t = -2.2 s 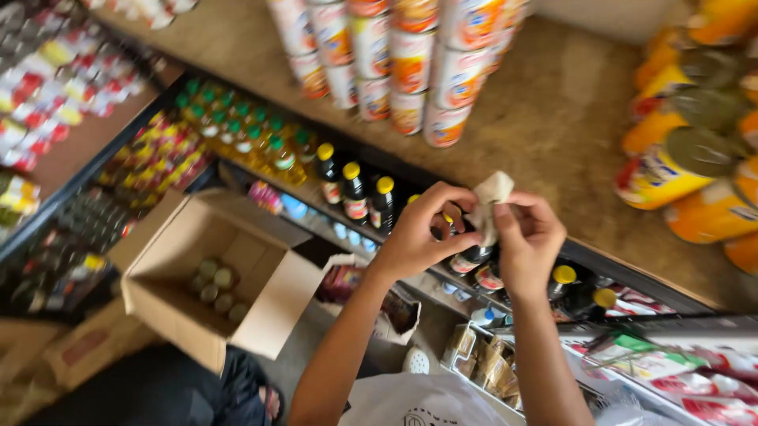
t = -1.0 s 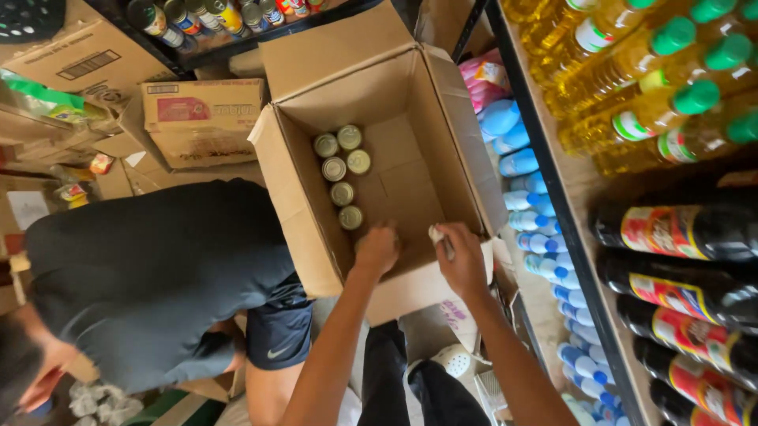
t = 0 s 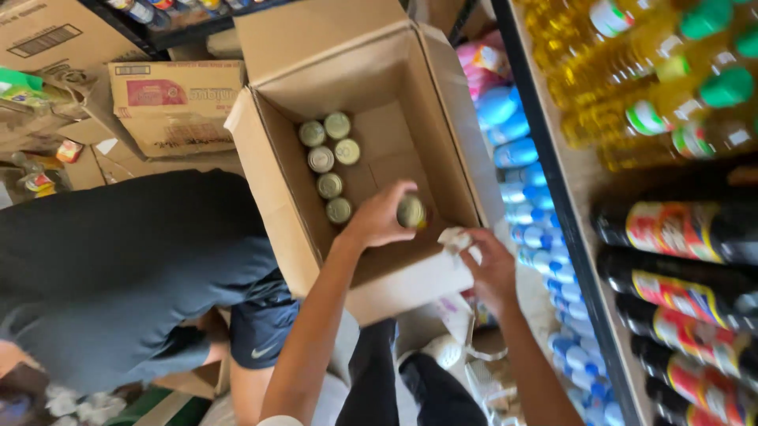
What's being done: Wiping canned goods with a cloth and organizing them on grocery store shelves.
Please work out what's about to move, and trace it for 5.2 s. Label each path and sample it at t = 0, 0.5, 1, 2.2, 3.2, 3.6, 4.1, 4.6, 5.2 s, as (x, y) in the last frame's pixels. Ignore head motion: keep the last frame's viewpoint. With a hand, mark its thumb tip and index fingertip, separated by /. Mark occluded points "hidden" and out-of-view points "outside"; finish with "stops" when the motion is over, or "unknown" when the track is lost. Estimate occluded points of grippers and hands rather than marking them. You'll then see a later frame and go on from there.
white cloth: (457, 241) outside outside hidden hidden outside hidden hidden hidden
yellow Argentina corned beef can: (411, 213) (588, 378) outside outside outside outside outside outside outside
left hand: (408, 235)/(411, 189) (545, 351)/(592, 313) outside outside outside outside outside outside outside
right hand: (460, 259)/(465, 236) outside outside unknown

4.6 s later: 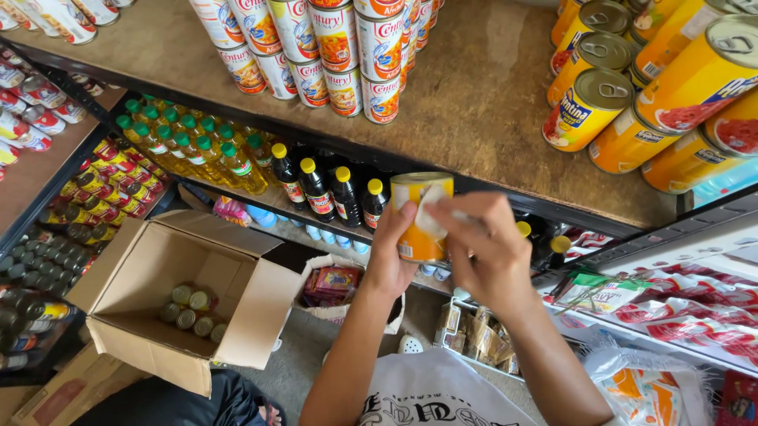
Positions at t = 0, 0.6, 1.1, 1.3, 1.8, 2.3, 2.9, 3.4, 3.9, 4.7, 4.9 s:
white cloth: (432, 211) (420, 243) (458, 199) (426, 246) (418, 251) (432, 215) (433, 230) (423, 251) (443, 241) (443, 245) (461, 229)
yellow Argentina corned beef can: (422, 217) (426, 218) (441, 224) (433, 216) (431, 211) (441, 220) (437, 215) (437, 214) (448, 221) (443, 227) (445, 228)
left hand: (410, 205)/(418, 184) (411, 203)/(423, 182) (429, 215)/(435, 193) (412, 198)/(434, 185) (411, 196)/(432, 183) (413, 200)/(433, 192) (415, 205)/(429, 194) (409, 196)/(431, 183) (425, 206)/(446, 184) (416, 204)/(454, 202) (426, 220)/(442, 213)
right hand: (454, 221)/(428, 212) (450, 245)/(421, 243) (481, 202)/(456, 205) (454, 251)/(429, 263) (445, 254)/(419, 262) (469, 225)/(436, 225) (462, 236)/(435, 238) (451, 256)/(421, 261) (474, 246)/(449, 249) (474, 249)/(453, 257) (489, 233)/(462, 240)

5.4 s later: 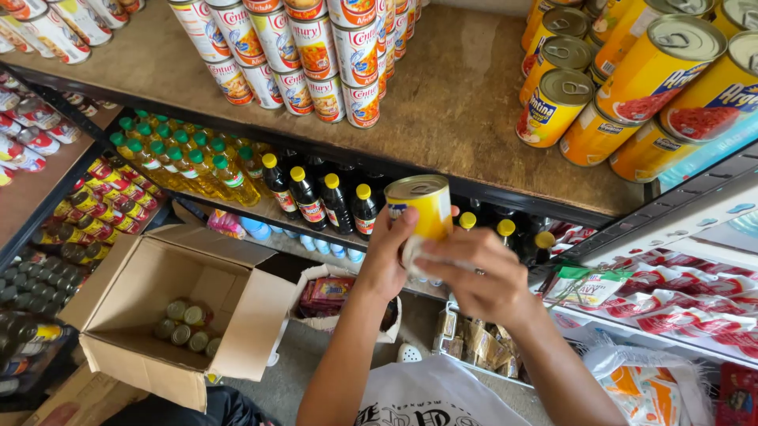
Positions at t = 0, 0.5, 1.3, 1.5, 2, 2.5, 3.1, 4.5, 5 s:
white cloth: (415, 252) (425, 259) (428, 232) (431, 228) (432, 218) (380, 225) (400, 220) (377, 199) (365, 193)
yellow Argentina corned beef can: (419, 217) (415, 216) (429, 218) (428, 222) (409, 235) (388, 232) (381, 219) (362, 201) (374, 211)
left hand: (417, 206)/(430, 191) (388, 190)/(438, 195) (403, 199)/(426, 196) (422, 207)/(427, 193) (432, 254)/(411, 201) (406, 233)/(388, 195) (407, 228)/(379, 180) (398, 206)/(360, 163) (401, 214)/(378, 170)
right hand: (441, 258)/(420, 269) (440, 262)/(427, 267) (449, 245)/(433, 242) (448, 242)/(436, 231) (441, 226)/(436, 217) (386, 235)/(371, 231) (410, 227)/(402, 223) (388, 205)/(379, 198) (373, 199)/(364, 193)

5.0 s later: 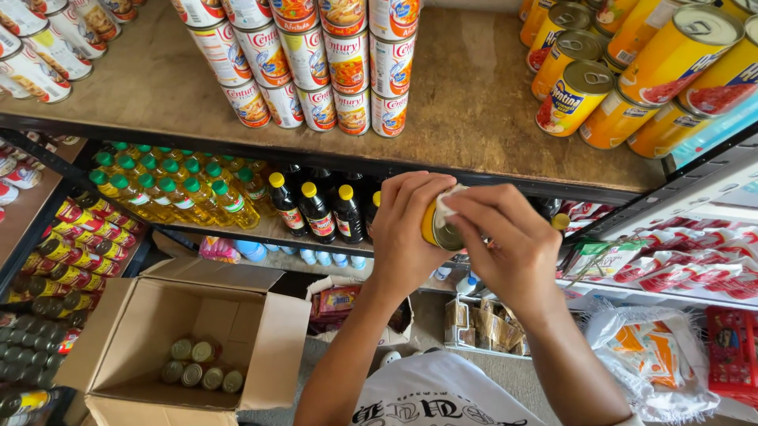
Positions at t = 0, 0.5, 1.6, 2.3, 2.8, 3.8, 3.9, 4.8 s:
white cloth: (448, 205) (465, 200) (468, 205) (507, 199) (485, 208) (453, 211) (456, 218) (465, 200)
yellow Argentina corned beef can: (445, 220) (441, 212) (448, 206) (451, 212) (445, 202) (435, 196) (428, 196) (425, 194)
left hand: (468, 219)/(454, 180) (468, 213)/(443, 173) (468, 216)/(449, 172) (455, 197)/(425, 164) (420, 182)/(437, 183) (407, 179)/(438, 185) (400, 177)/(426, 180) (399, 170)/(428, 175)
right hand: (455, 210)/(448, 205) (470, 200)/(465, 197) (475, 207)/(472, 204) (511, 199)/(519, 193) (493, 208)/(484, 200) (454, 232)/(445, 230) (463, 231)/(452, 229) (470, 207)/(462, 212)

